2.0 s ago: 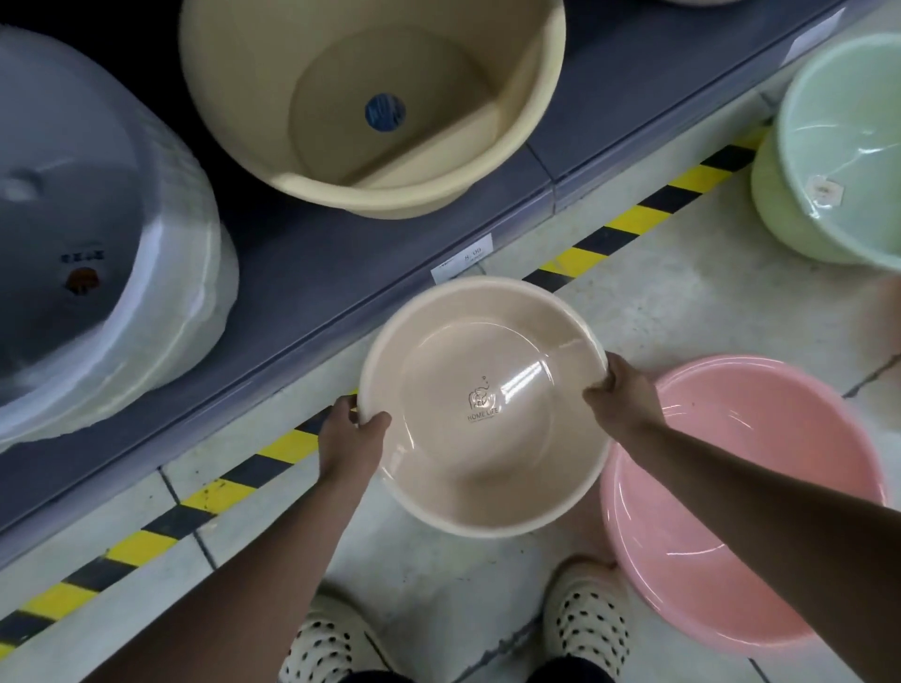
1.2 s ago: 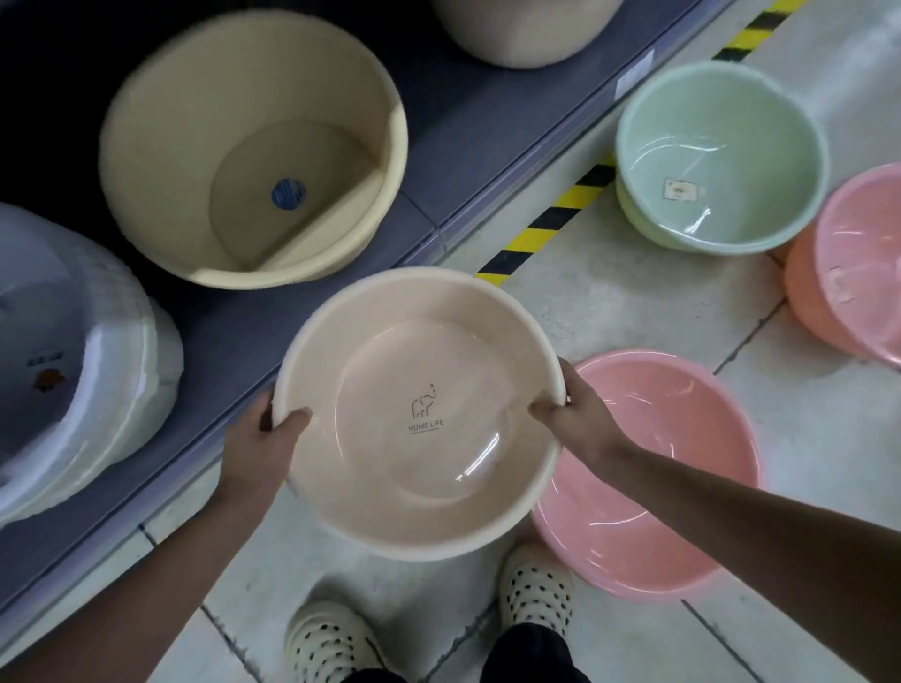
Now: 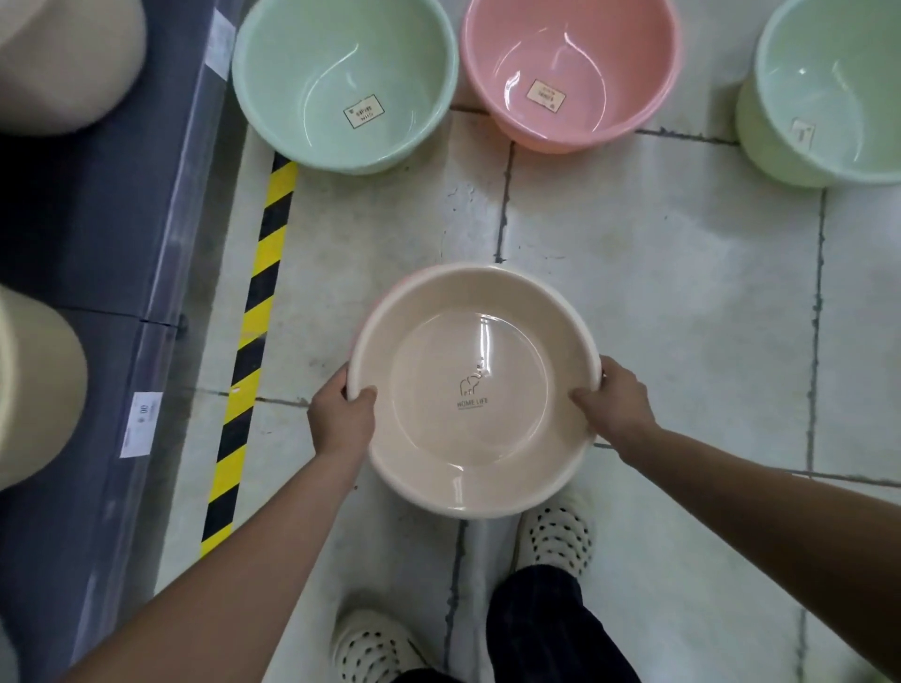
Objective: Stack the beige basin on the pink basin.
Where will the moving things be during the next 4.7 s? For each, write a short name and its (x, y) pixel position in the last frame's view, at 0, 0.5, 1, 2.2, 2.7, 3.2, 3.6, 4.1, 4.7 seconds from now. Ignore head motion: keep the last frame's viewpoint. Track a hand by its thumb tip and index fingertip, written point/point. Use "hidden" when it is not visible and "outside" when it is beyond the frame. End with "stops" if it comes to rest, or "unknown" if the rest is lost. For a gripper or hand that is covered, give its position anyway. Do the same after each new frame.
beige basin with elephant print: (473, 390) (469, 383) (469, 384) outside outside outside outside outside (887, 80)
large pink basin: (530, 360) (530, 360) (468, 381) outside outside outside (898, 91) (795, 157) (773, 173)
left hand: (371, 391)/(366, 369) (377, 392)/(371, 380) (381, 387)/(347, 364) outside outside outside outside (852, 1)/outside (818, 34)/(815, 25)
right hand: (580, 391)/(583, 360) (567, 379)/(572, 365) (555, 377)/(584, 334) unknown

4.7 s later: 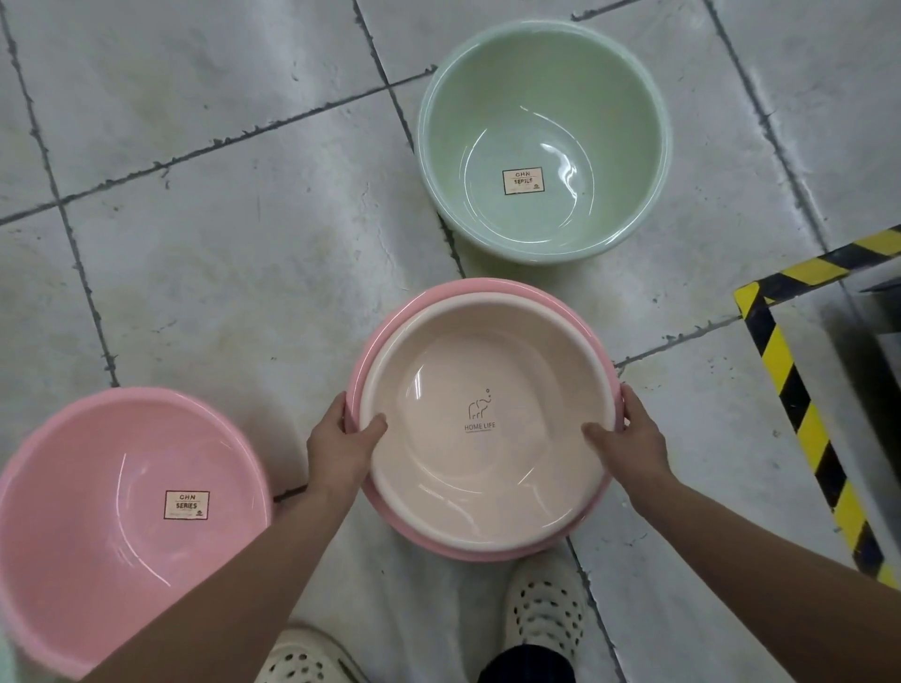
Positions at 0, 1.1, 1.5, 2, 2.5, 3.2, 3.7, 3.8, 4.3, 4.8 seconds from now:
beige basin with elephant print: (487, 420) (594, 61) (583, 13) (551, 122) (541, 159) (259, 178) outside outside outside (97, 569)
large pink basin: (484, 420) (586, 74) (578, 18) (547, 123) (536, 164) (256, 195) outside outside outside (91, 575)
left hand: (382, 421)/(376, 403) outside outside (443, 104)/(416, 91) (439, 144)/(410, 138) (74, 249)/(23, 180) outside outside outside outside
right hand: (588, 427)/(612, 388) (844, 101)/(883, 44) (733, 31)/(744, 14) (657, 126)/(668, 108) (636, 153)/(653, 134) (430, 87)/(418, 30) outside outside (60, 496)/(43, 442) (154, 469)/(139, 435)

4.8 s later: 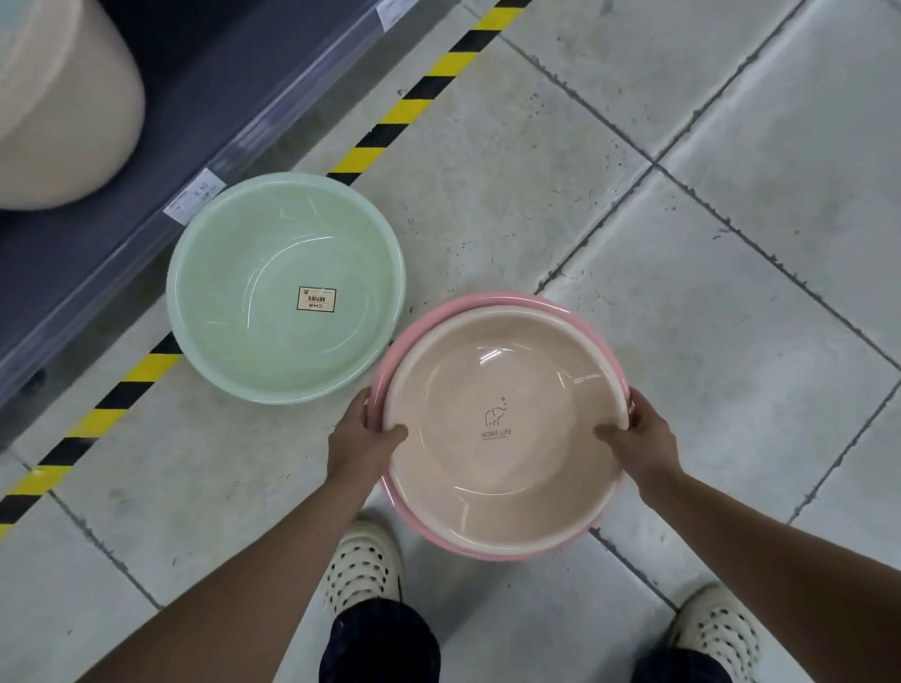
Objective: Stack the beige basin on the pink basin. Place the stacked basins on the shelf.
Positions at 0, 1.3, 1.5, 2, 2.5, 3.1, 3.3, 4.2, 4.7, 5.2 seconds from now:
beige basin with elephant print: (505, 428) (173, 329) (115, 279) (198, 266) (259, 279) (280, 288) (275, 288) (256, 317) stops
large pink basin: (498, 425) (165, 341) (111, 287) (196, 273) (257, 284) (278, 293) (273, 291) (275, 322) stops
left hand: (404, 432)/(378, 392) (7, 373)/outside outside (101, 344)/(94, 334) (173, 339)/(173, 338) (205, 351)/(202, 353) (201, 345)/(195, 355) unknown
right hand: (605, 435)/(608, 398) (392, 274)/(389, 188) (318, 218)/(339, 152) (322, 214)/(314, 174) (345, 231)/(356, 200) (362, 241)/(363, 215) (357, 232)/(366, 217) unknown

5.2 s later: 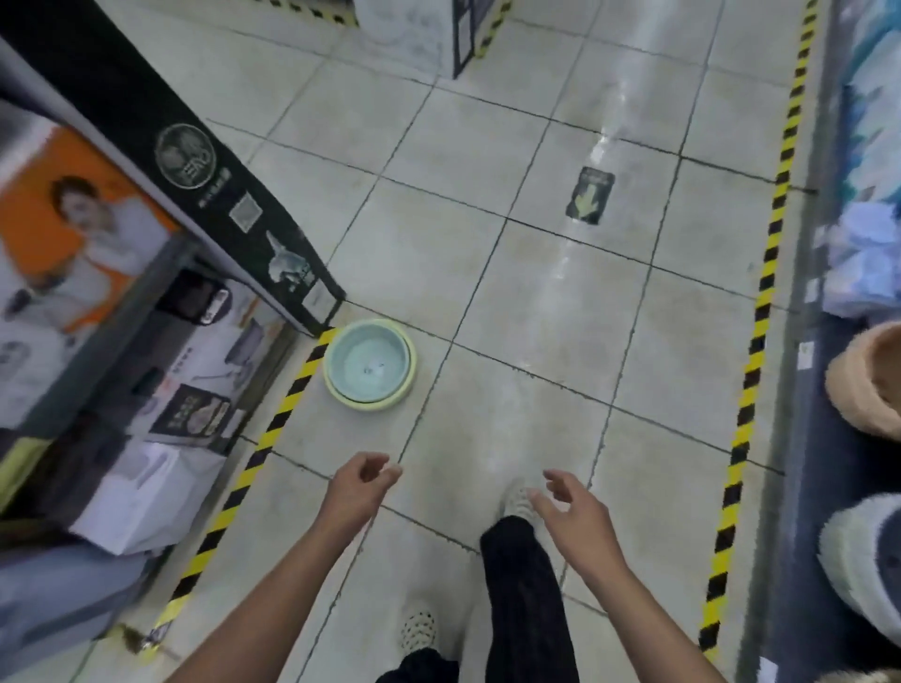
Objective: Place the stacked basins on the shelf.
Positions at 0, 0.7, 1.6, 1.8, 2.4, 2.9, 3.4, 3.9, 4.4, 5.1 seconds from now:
nested pale blue and yellow basins: (369, 363) (369, 363) (369, 364) (369, 356) (426, 285) (605, 303) outside outside outside outside
left hand: (400, 469)/(391, 463) (332, 354)/(326, 364) (339, 376)/(331, 373) (336, 364)/(331, 361) (376, 278)/(373, 273) (553, 253)/(563, 230) (783, 619)/(810, 617) outside outside outside
right hand: (529, 491)/(537, 473) (413, 318)/(425, 315) (399, 353)/(406, 339) (403, 346)/(407, 329) (478, 281)/(489, 261) (670, 348)/(705, 327) outside outside outside outside

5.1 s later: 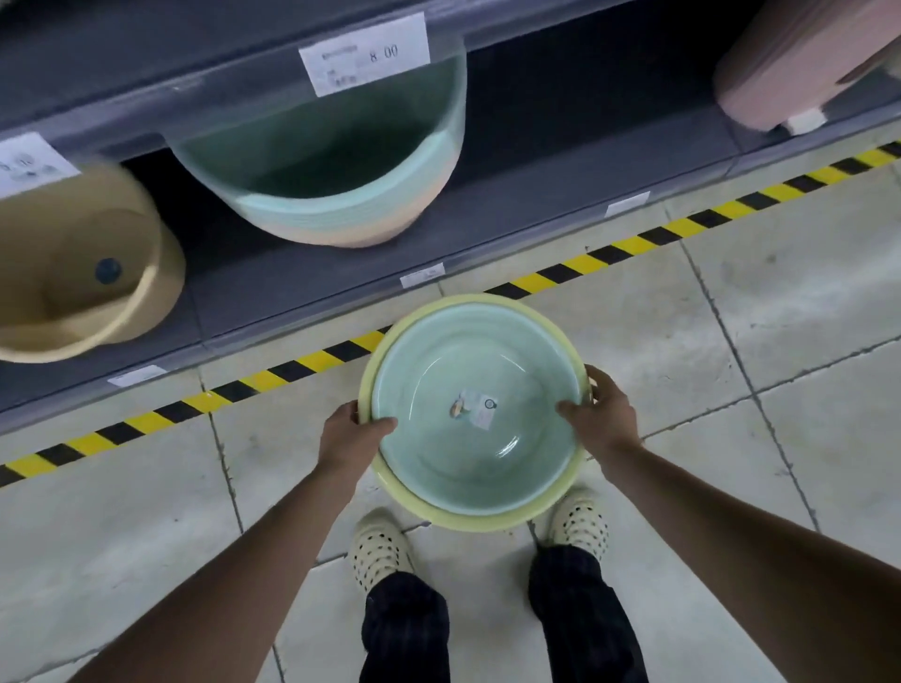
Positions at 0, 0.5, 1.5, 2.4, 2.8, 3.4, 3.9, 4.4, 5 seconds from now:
large pink basin: (463, 388) (463, 388) (459, 381) (464, 389) (504, 350) (581, 274) (668, 189) (628, 173) (599, 145)
nested pale blue and yellow basins: (474, 411) (470, 389) (466, 384) (470, 391) (537, 350) (776, 159) (703, 144) (650, 130) (611, 98)
left hand: (394, 424)/(382, 415) (412, 401)/(398, 401) (403, 376)/(393, 358) (409, 384)/(403, 369) (453, 324)/(449, 305) (660, 119)/(617, 122) (603, 125)/(588, 122) (578, 117)/(570, 126) (549, 50)/(524, 90)
right hand: (562, 406)/(574, 367) (546, 390)/(549, 357) (533, 351)/(536, 341) (529, 370)/(527, 348) (621, 346)/(622, 306) outside (803, 123)/(797, 88) (725, 93)/(704, 92) (675, 35)/(668, 46)

